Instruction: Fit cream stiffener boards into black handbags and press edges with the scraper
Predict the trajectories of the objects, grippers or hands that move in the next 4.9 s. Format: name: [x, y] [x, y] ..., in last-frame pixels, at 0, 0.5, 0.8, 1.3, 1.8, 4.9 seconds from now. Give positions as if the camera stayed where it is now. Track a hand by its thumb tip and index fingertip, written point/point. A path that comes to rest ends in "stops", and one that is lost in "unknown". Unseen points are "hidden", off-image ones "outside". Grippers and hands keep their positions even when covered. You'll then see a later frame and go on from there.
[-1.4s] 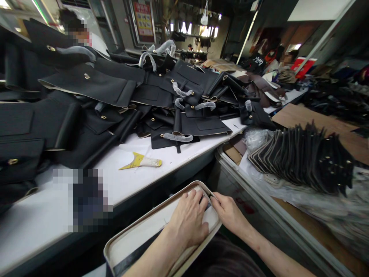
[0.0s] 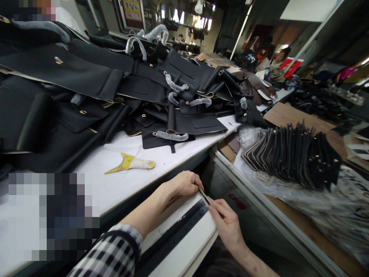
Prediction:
black handbag with cream stiffener base: [173, 235] [172, 239] [171, 242] [170, 251] [164, 250] [187, 211]
left hand: [195, 188]/[203, 193] [195, 190]/[204, 197] [196, 194]/[203, 201] [198, 206]/[196, 209] [183, 206]/[194, 202] [188, 207]/[184, 193]
right hand: [210, 207]/[205, 199] [209, 209]/[203, 202] [209, 210]/[200, 207] [207, 213]/[202, 216] [199, 207]/[205, 197] unknown

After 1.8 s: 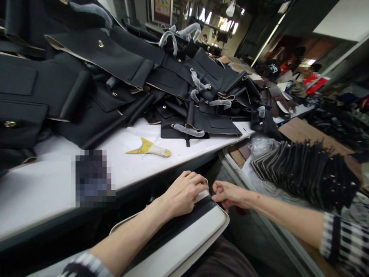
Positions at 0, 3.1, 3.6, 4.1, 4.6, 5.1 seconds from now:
black handbag with cream stiffener base: [176, 229] [198, 200] [175, 225] [180, 226] [179, 230] [175, 237]
left hand: [198, 195]/[208, 193] [200, 198]/[196, 185] [193, 198]/[197, 187] [157, 207]/[163, 203] [161, 206]/[166, 207] [145, 209]/[149, 204]

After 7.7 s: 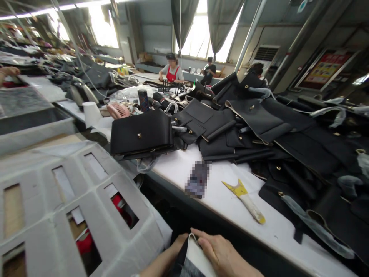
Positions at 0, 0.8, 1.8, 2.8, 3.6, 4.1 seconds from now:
black handbag with cream stiffener base: [193, 262] outside outside outside outside outside
right hand: [200, 239]/[190, 232] outside/[243, 265] outside outside outside outside

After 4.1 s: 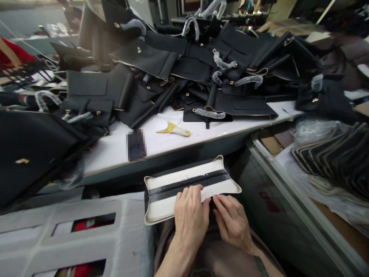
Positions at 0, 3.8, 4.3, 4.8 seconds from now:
black handbag with cream stiffener base: [187, 187] [192, 178] [201, 188] [202, 185]
yellow scraper with taped handle: [174, 129] [241, 156] [245, 166] [248, 175]
left hand: [204, 198]/[204, 194] [211, 155]/[215, 159] [266, 179]/[247, 189] [246, 186]/[245, 187]
right hand: [219, 212]/[215, 198] [229, 159]/[226, 165] unknown

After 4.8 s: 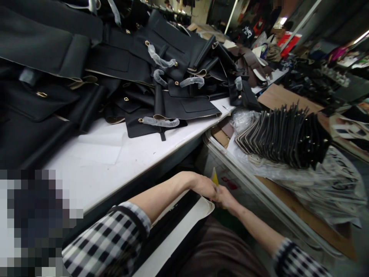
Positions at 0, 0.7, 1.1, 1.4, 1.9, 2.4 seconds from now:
black handbag with cream stiffener base: [174, 223] [177, 223] [177, 219] [176, 219] [173, 222] [161, 235]
yellow scraper with taped handle: [215, 180] [226, 218] [222, 217] [219, 218] [207, 219] [201, 227]
left hand: [219, 203]/[217, 199] [208, 207]/[216, 189] [208, 206]/[215, 192] [207, 206]/[214, 194] [209, 203]/[215, 197] [195, 170]/[195, 168]
right hand: [215, 190]/[215, 192] [220, 208]/[226, 221] [216, 208]/[222, 223] [213, 208]/[218, 225] [202, 205]/[206, 227] [199, 212]/[196, 246]

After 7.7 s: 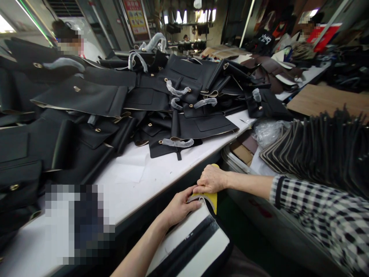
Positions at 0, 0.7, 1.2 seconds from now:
black handbag with cream stiffener base: [190, 246] [193, 242] [196, 237]

